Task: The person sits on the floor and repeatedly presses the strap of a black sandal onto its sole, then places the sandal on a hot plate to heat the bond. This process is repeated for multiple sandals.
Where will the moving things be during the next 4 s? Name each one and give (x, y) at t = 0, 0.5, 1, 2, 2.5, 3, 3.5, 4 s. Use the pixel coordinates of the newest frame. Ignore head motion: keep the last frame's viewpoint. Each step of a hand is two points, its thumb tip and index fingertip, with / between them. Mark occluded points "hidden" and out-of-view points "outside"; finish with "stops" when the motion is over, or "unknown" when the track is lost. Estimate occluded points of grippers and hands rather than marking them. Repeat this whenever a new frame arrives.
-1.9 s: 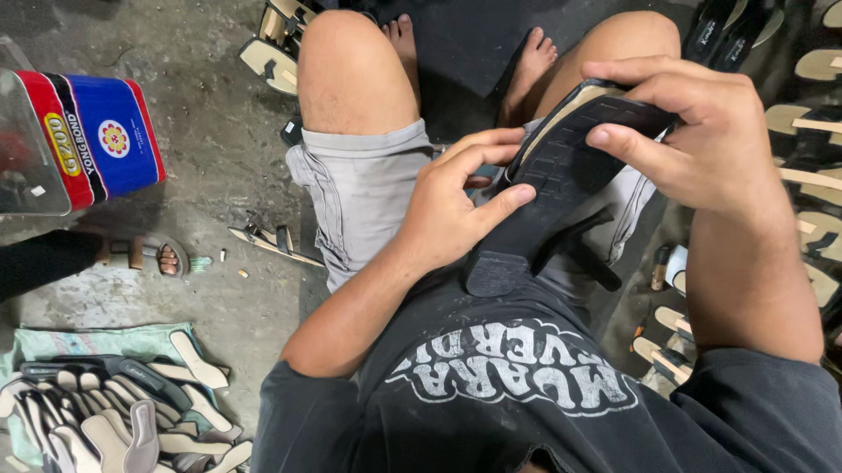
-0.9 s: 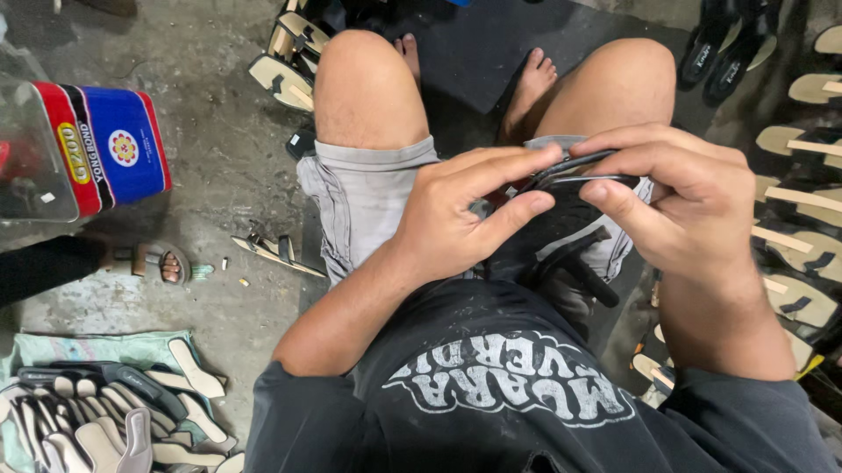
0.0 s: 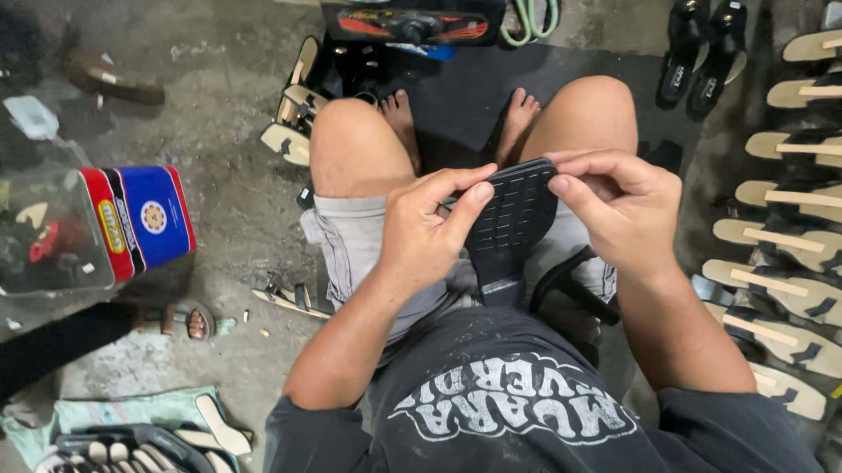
black sandal with gold ornament: (510, 223) (518, 241) (495, 204) (530, 184) (547, 193) (559, 181) (621, 188) (581, 171)
left hand: (485, 188)/(488, 167) (516, 192)/(517, 192) (385, 167)/(375, 152) (548, 203)/(545, 187) (545, 202)/(538, 193) (548, 198)/(544, 183) (591, 270)/(598, 215) (521, 269)/(515, 217)
right hand: (558, 180)/(562, 164) (550, 179)/(544, 185) (574, 218)/(586, 177) (561, 211)/(567, 184) (580, 216)/(577, 188) (606, 195)/(601, 169) (619, 297)/(637, 236) (563, 270)/(553, 220)

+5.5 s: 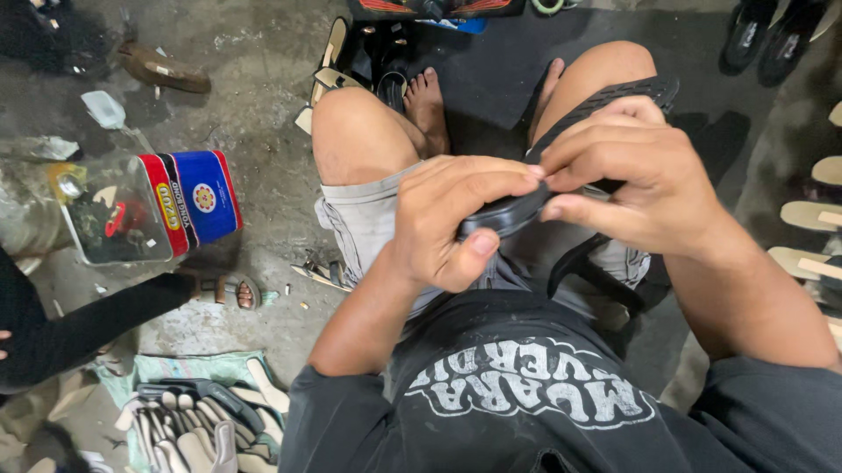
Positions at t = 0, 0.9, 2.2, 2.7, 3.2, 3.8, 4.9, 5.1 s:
black sandal with gold ornament: (546, 164) (561, 161) (502, 104) (479, 152) (470, 198) (467, 214) (499, 229) (507, 230)
black-handled hammer: (589, 269) (589, 269) (589, 269) (589, 269) (589, 269) (589, 269) (575, 281) (667, 273)
left hand: (502, 236)/(519, 178) (553, 283)/(566, 210) (491, 162)/(486, 128) (447, 217)/(455, 150) (461, 195)/(456, 178) (431, 178)/(445, 160) (511, 218)/(493, 134) (509, 268)/(517, 166)
right hand: (549, 217)/(564, 189) (598, 238)/(605, 188) (515, 171)/(510, 140) (508, 189)/(498, 189) (501, 222)/(486, 210) (502, 230)/(494, 221) (589, 275)/(576, 248) (632, 277)/(653, 251)

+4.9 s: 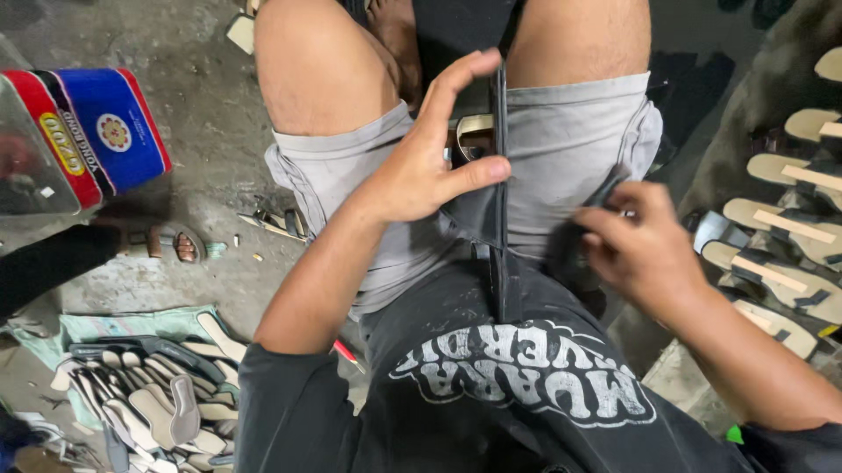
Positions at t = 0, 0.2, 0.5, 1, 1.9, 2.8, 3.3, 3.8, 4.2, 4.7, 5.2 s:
black sandal with gold ornament: (495, 191) (504, 192) (510, 196) (510, 196) (508, 163) (535, 183) (557, 208) (571, 226) (547, 213) (517, 223) (510, 251)
black-handled hammer: (572, 247) (680, 245) (596, 268) (604, 251) (606, 218) (650, 254) (700, 261) (725, 298) (716, 282) (634, 262) (608, 274)
left hand: (509, 177)/(494, 67) (504, 237)/(521, 111) (504, 256)/(535, 123) (505, 257)/(534, 126) (506, 219)/(503, 57) (537, 243)/(559, 123) (558, 255)/(584, 190) (574, 277)/(601, 224) (564, 280)/(615, 121) (523, 264)/(550, 184) (514, 277)/(540, 228)
right hand: (586, 237)/(577, 209) (640, 247)/(666, 217) (551, 270)/(554, 253) (547, 259)/(546, 246) (543, 218)/(550, 204) (576, 242)/(582, 233) (609, 251)/(621, 241) (615, 272)/(629, 268) (610, 272)/(619, 260) (565, 268)/(569, 259) (549, 284)/(552, 272)

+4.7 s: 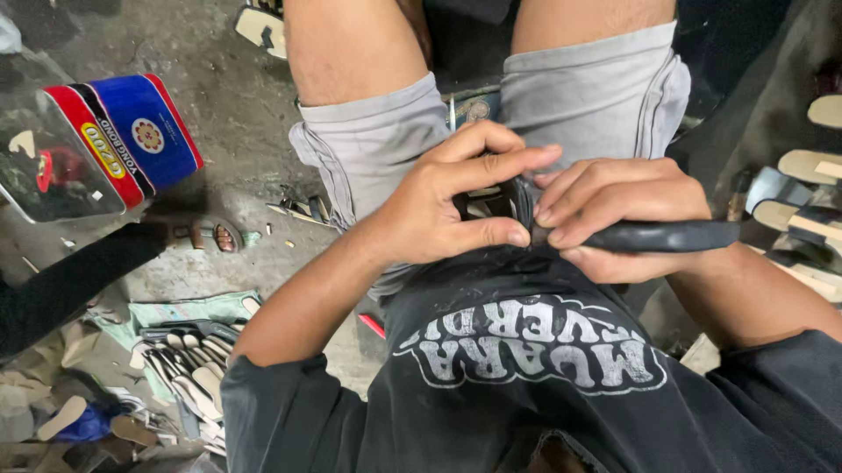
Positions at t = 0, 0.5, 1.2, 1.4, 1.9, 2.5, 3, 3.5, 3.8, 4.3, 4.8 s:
black sandal with gold ornament: (510, 204) (512, 234) (516, 236) (521, 223) (506, 180) (505, 179) (514, 182) (524, 186) (522, 182) (532, 193) (546, 174)
black-handled hammer: (638, 236) (618, 253) (653, 261) (609, 268) (621, 269) (620, 244) (632, 266) (650, 274) (642, 266) (661, 265) (659, 217)
left hand: (521, 246)/(541, 161) (518, 261)/(541, 208) (542, 275)/(558, 190) (553, 270)/(531, 179) (512, 267)/(509, 135) (531, 271)/(497, 127) (535, 290)/(505, 129) (535, 287)/(526, 149) (534, 264)/(535, 160) (541, 262)/(542, 176) (520, 222)/(501, 89)
right hand: (568, 248)/(569, 237) (557, 265)/(559, 253) (586, 288)/(580, 267) (562, 264)/(569, 229) (571, 277)/(571, 259) (563, 264)/(561, 252) (575, 287)/(579, 272) (595, 294)/(596, 277) (591, 283)/(591, 269) (602, 286)/(594, 272) (592, 234)/(590, 219)

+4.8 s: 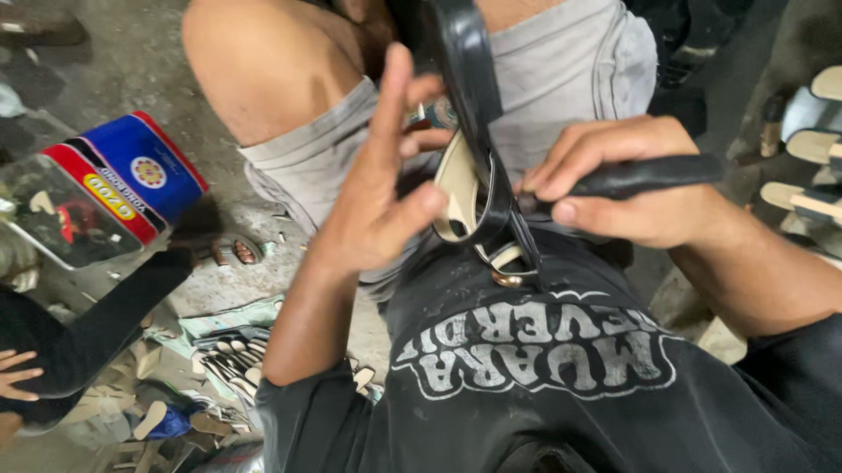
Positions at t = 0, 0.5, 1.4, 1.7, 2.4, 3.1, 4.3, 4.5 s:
black sandal with gold ornament: (484, 158) (515, 188) (544, 250) (525, 229) (596, 18) (537, 85) (413, 192) (401, 180)
black-handled hammer: (629, 177) (613, 173) (641, 161) (624, 194) (602, 169) stops
left hand: (466, 218)/(411, 69) (489, 206)/(434, 77) (505, 200)/(477, 77) (484, 178)/(451, 54) (398, 68)/outside (503, 37)/outside (346, 96)/(470, 30) (465, 127)/(487, 79)
right hand: (553, 212)/(547, 196) (536, 216)/(529, 204) (555, 210)/(548, 195) (569, 185)/(542, 160) (700, 63)/(694, 16) (544, 107)/(499, 119) (510, 166)/(475, 161) (505, 157)/(479, 153)

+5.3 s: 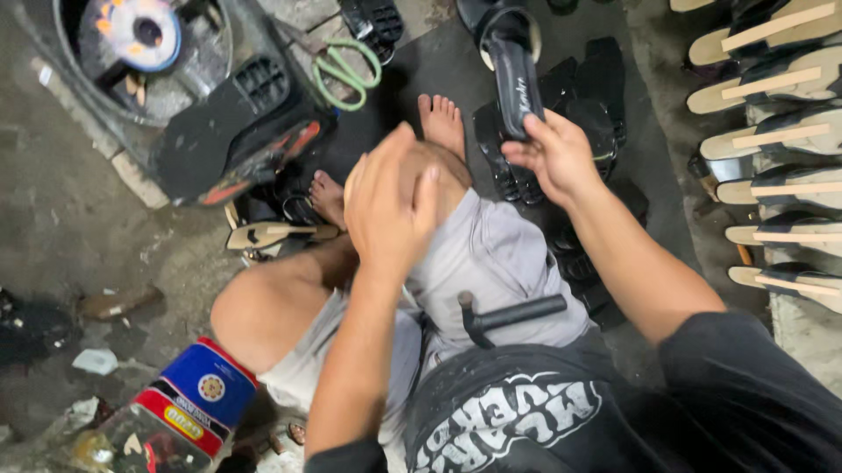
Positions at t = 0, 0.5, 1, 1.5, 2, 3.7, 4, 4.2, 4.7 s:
black sandal with gold ornament: (507, 46) outside stops
black rubber sole: (224, 129) (224, 129) (224, 129) (216, 113) (169, 142) (246, 207) (449, 236) (457, 212) (441, 255)
black sandal with gold ornament: hidden hidden hidden hidden hidden hidden (273, 387) (273, 387) (258, 398)
left hand: (429, 163)/(407, 127) (435, 157)/(424, 135) (229, 153)/(146, 103) (232, 163)/(150, 114) (144, 152)/(107, 142) (279, 242)/(209, 193) (210, 313)/(215, 310) (312, 283)/(303, 286) (287, 330)/(275, 324)
right hand: (531, 118)/(518, 116) (511, 37)/(515, 50) outside (298, 102)/(250, 26) (260, 134)/(246, 75) (335, 164)/(297, 144) (483, 215)/(477, 195) (506, 180)/(509, 165) (459, 192)/(455, 177)

